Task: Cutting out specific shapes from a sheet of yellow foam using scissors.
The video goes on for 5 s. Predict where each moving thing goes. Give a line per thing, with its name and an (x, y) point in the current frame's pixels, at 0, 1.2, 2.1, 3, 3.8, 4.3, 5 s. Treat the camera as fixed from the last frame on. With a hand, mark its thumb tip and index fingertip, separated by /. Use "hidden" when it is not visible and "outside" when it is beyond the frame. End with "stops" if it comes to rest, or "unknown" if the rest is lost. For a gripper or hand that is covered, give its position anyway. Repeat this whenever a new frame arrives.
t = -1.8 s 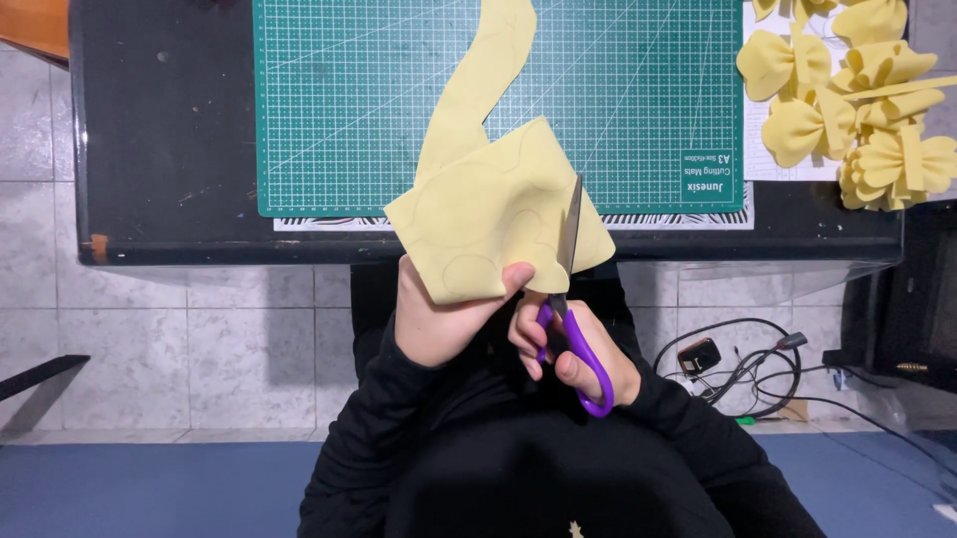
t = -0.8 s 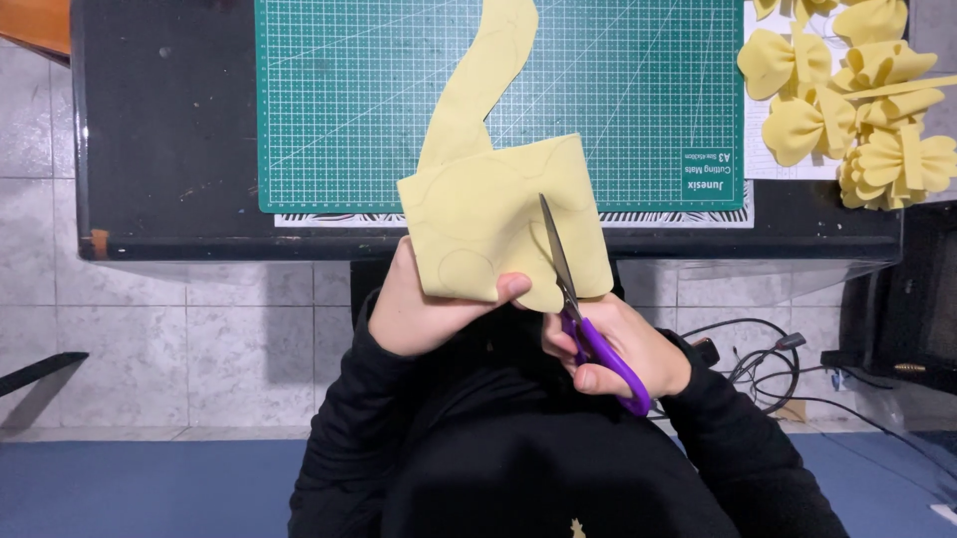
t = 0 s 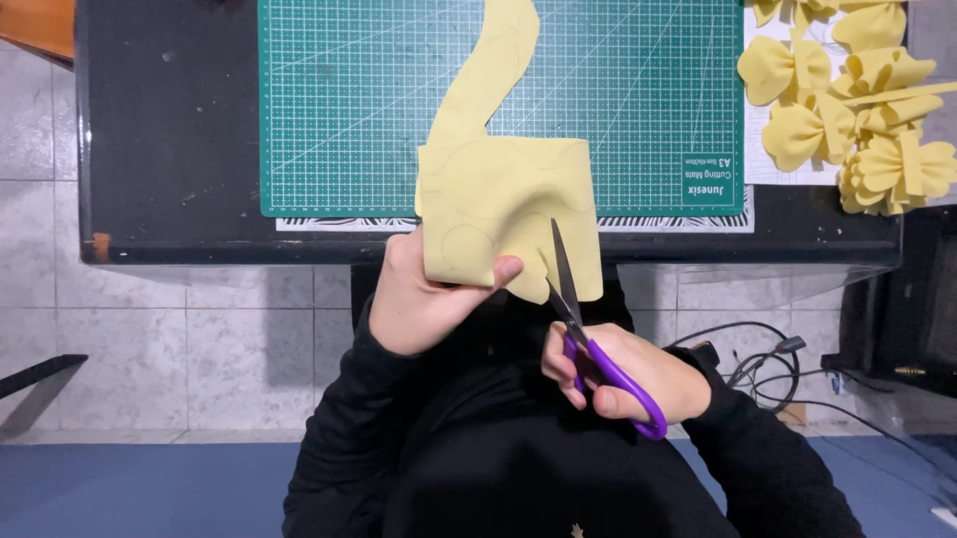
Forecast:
purple-handled scissors: (577, 329) (577, 318) (581, 306) (597, 314) (597, 313) (596, 308) (577, 305)
long yellow foam sheet: (505, 212) (505, 201) (516, 219) (526, 218) (533, 218) (532, 210) (523, 213)
left hand: (516, 276)/(489, 248) (518, 270)/(496, 239) (529, 284)/(512, 251) (539, 286)/(528, 265) (540, 295)/(527, 260) (505, 276)/(517, 197) (546, 253)/(536, 229)
right hand: (601, 403)/(571, 378) (601, 393)/(575, 368) (594, 385)/(597, 352) (609, 404)/(629, 357) (605, 398)/(630, 349) (603, 384)/(628, 343) (581, 367)/(546, 340)

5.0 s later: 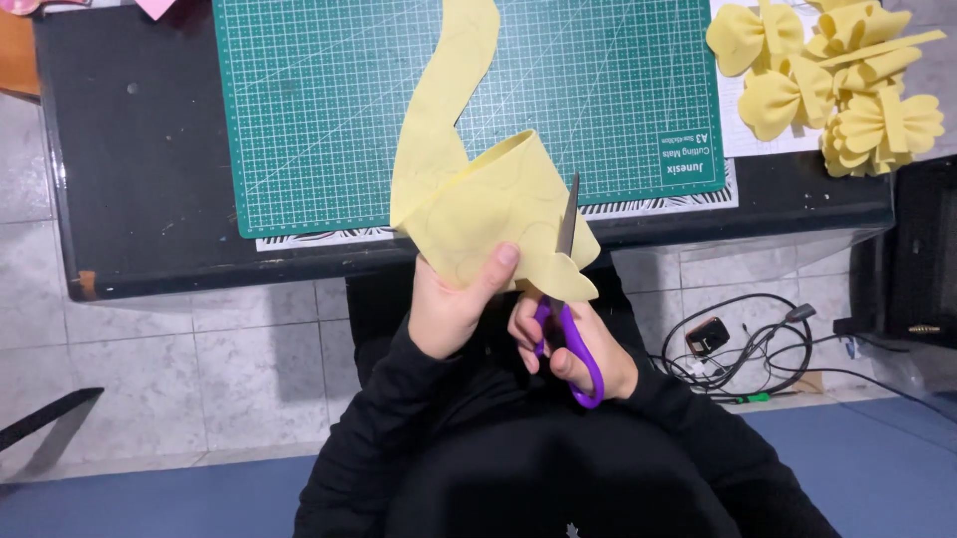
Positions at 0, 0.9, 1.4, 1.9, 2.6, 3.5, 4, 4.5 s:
purple-handled scissors: (556, 302) (562, 300) (569, 303) (568, 306) (575, 306) (584, 312) (583, 271) (545, 276)
long yellow foam sheet: (493, 214) (510, 218) (510, 226) (504, 230) (508, 233) (506, 239) (522, 196) (497, 182)
left hand: (519, 252)/(510, 228) (522, 262)/(536, 305) (525, 276)/(523, 263) (510, 271)/(512, 248) (512, 287)/(511, 253) (508, 279)/(500, 242) (534, 335)/(523, 258) (516, 200)/(502, 211)
right hand: (562, 365)/(531, 338) (566, 348)/(532, 345) (573, 357)/(541, 343) (575, 362)/(548, 346) (589, 367)/(546, 341) (576, 377)/(578, 361) (563, 322)/(539, 296) (529, 338)/(512, 314)

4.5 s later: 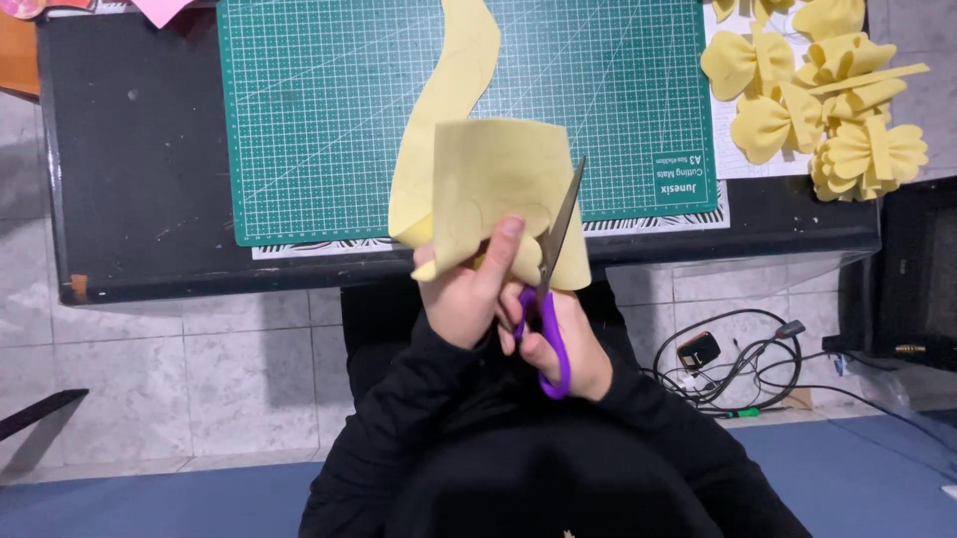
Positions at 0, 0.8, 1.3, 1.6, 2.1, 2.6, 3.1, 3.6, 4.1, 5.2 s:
purple-handled scissors: (543, 288) (587, 308) (566, 293) (566, 294) (569, 301) (572, 305) (577, 304) (577, 299) (575, 292) (581, 271)
long yellow foam sheet: (496, 194) (499, 180) (509, 207) (506, 211) (501, 216) (508, 218) (518, 215) (519, 199) (522, 200) (536, 177)
left hand: (516, 213)/(501, 223) (526, 226)/(519, 223) (538, 229)/(537, 264) (539, 250)/(534, 246) (537, 264)/(521, 237) (544, 269)/(535, 257) (536, 265)/(527, 271) (546, 258)/(534, 240) (541, 262)/(535, 270) (550, 235)/(513, 208)
right hand: (526, 350)/(510, 325) (626, 366)/(565, 371) (576, 355)/(531, 338) (573, 362)/(535, 348) (577, 373)/(557, 358) (575, 387)/(562, 353) (578, 390)/(576, 356) (563, 380)/(571, 351) (581, 379)/(570, 344) (577, 363)/(564, 318)

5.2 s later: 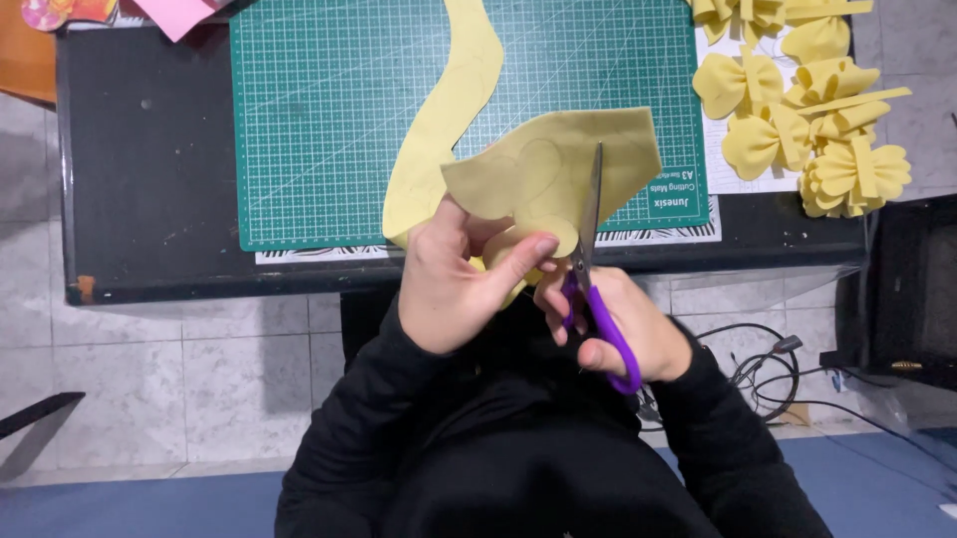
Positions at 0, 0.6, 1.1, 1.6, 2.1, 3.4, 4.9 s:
purple-handled scissors: (583, 278) (598, 278) (601, 277) (607, 274) (615, 277) (627, 273) (627, 263)
long yellow foam sheet: (541, 187) (551, 189) (558, 185) (572, 192) (582, 193) (593, 206) (590, 210)
left hand: (555, 243)/(518, 216) (547, 247)/(532, 193) (551, 243)/(534, 165) (564, 239)/(561, 161) (567, 245)/(558, 175) (573, 243)/(603, 114) (567, 245)/(599, 121)
right hand: (580, 367)/(566, 325) (598, 371)/(607, 337) (599, 370)/(611, 335) (606, 362)/(612, 325) (607, 363)/(623, 332) (616, 360)/(651, 322) (631, 353)/(663, 304)

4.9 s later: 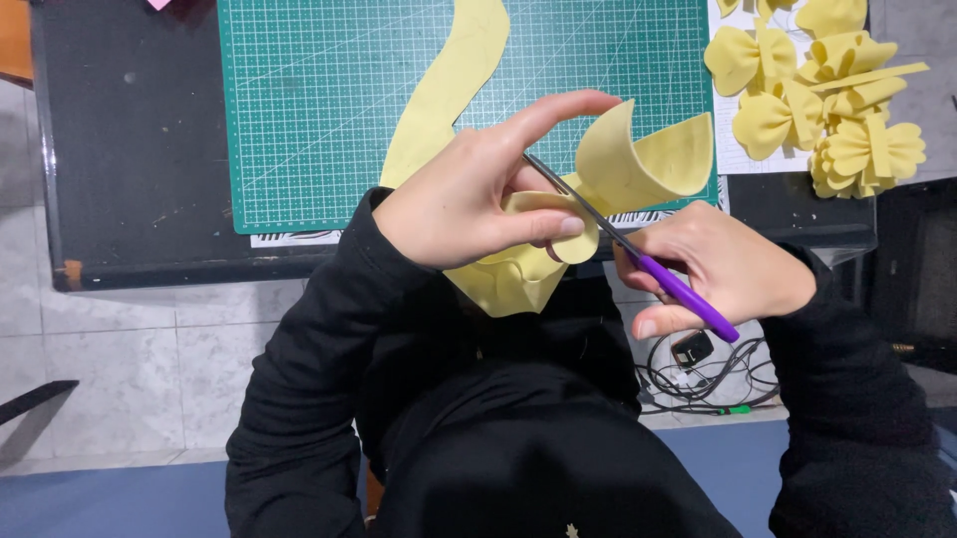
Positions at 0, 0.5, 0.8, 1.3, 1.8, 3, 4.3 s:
purple-handled scissors: (628, 250) (626, 244) (625, 269) (572, 273) (567, 275) (576, 272) (576, 259)
long yellow foam sheet: (592, 194) (590, 190) (553, 174) (541, 189) (538, 199) (550, 197) (554, 191)
left hand: (568, 230)/(604, 99) (569, 222)/(588, 103) (543, 187)/(543, 118) (540, 215)/(529, 207) (543, 229)/(531, 226) (552, 221)/(546, 210) (547, 221)/(547, 213)
right hand: (630, 341)/(663, 292) (630, 334)/(665, 293) (636, 347)/(646, 320) (578, 352)/(573, 330) (557, 358)/(569, 326) (557, 351)/(573, 317) (574, 345)/(539, 316)

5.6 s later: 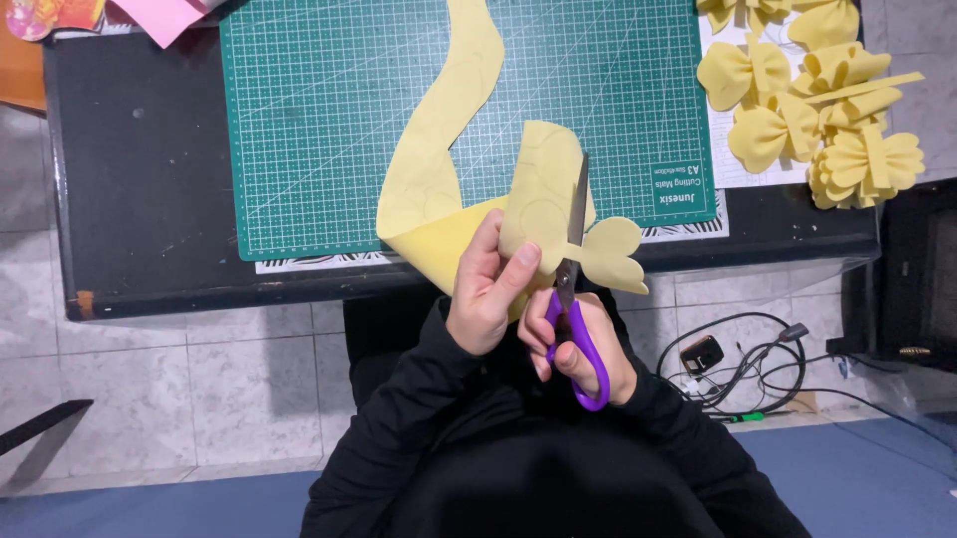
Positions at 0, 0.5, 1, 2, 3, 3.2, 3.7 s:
purple-handled scissors: (567, 284) (566, 285) (570, 290) (576, 283) (579, 282) (582, 282) (587, 281)
long yellow foam sheet: (540, 214) (535, 218) (538, 217) (537, 223) (541, 229) (544, 229) (549, 231)
left hand: (531, 255)/(541, 233) (526, 250)/(542, 234) (530, 252)/(539, 235) (549, 239)/(547, 253) (550, 247)/(538, 279) (548, 251)/(528, 283) (552, 254)/(531, 282)
right hand: (565, 355)/(547, 346) (574, 358)/(544, 339) (564, 358)/(551, 345) (577, 362)/(552, 315) (597, 373)/(581, 344) (601, 376)/(588, 346) (609, 376)/(596, 344)

